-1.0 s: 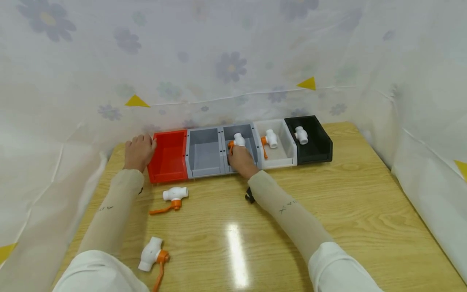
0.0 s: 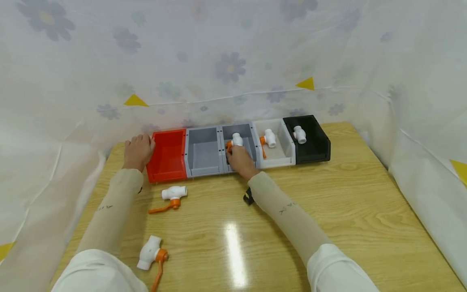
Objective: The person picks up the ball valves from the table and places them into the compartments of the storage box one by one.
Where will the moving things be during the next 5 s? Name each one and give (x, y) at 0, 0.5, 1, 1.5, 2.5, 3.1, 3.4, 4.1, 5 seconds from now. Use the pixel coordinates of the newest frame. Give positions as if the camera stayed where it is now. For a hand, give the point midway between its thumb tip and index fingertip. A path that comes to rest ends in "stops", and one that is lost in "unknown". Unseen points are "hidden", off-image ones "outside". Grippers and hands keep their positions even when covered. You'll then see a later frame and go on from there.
white ball valve with orange handle: (152, 254) (152, 254) (152, 254) (153, 253) (160, 251) (153, 256) (152, 258) (159, 272) (192, 187)
right hand: (230, 156) (217, 158) (170, 271) outside (186, 240) (177, 249) (174, 250) (178, 268) (197, 210)

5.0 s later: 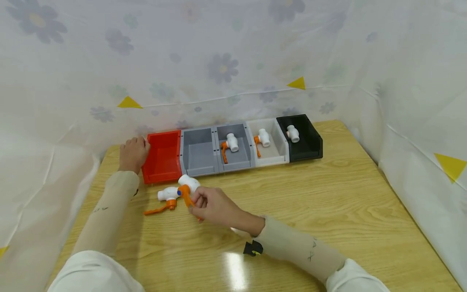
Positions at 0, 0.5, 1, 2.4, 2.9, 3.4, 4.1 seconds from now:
white ball valve with orange handle: (188, 187) (195, 155) (197, 142) (201, 146) stops
right hand: (193, 209) (194, 175) (194, 158) (193, 161) (192, 160) (192, 161) (203, 146)

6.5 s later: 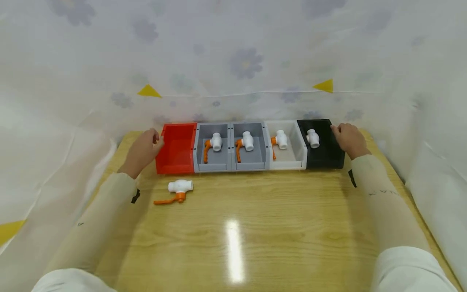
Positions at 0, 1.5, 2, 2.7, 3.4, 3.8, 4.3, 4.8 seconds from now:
white ball valve with orange handle: (180, 189) (180, 189) (180, 189) (180, 187) (179, 186) (176, 187) (172, 155) (179, 136)
left hand: (162, 142) (171, 204) (175, 203) (173, 196) (170, 186) (165, 182) (157, 159) (167, 144)

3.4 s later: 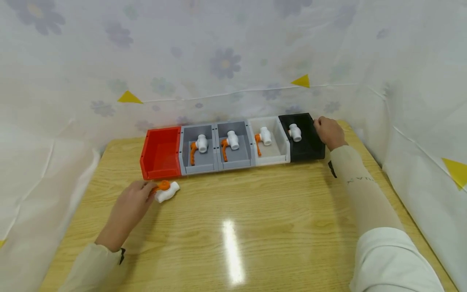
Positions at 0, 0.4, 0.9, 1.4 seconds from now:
white ball valve with orange handle: (167, 191) (164, 191) (157, 160) (164, 141)
left hand: (158, 191) (152, 188) (142, 165) (151, 149)

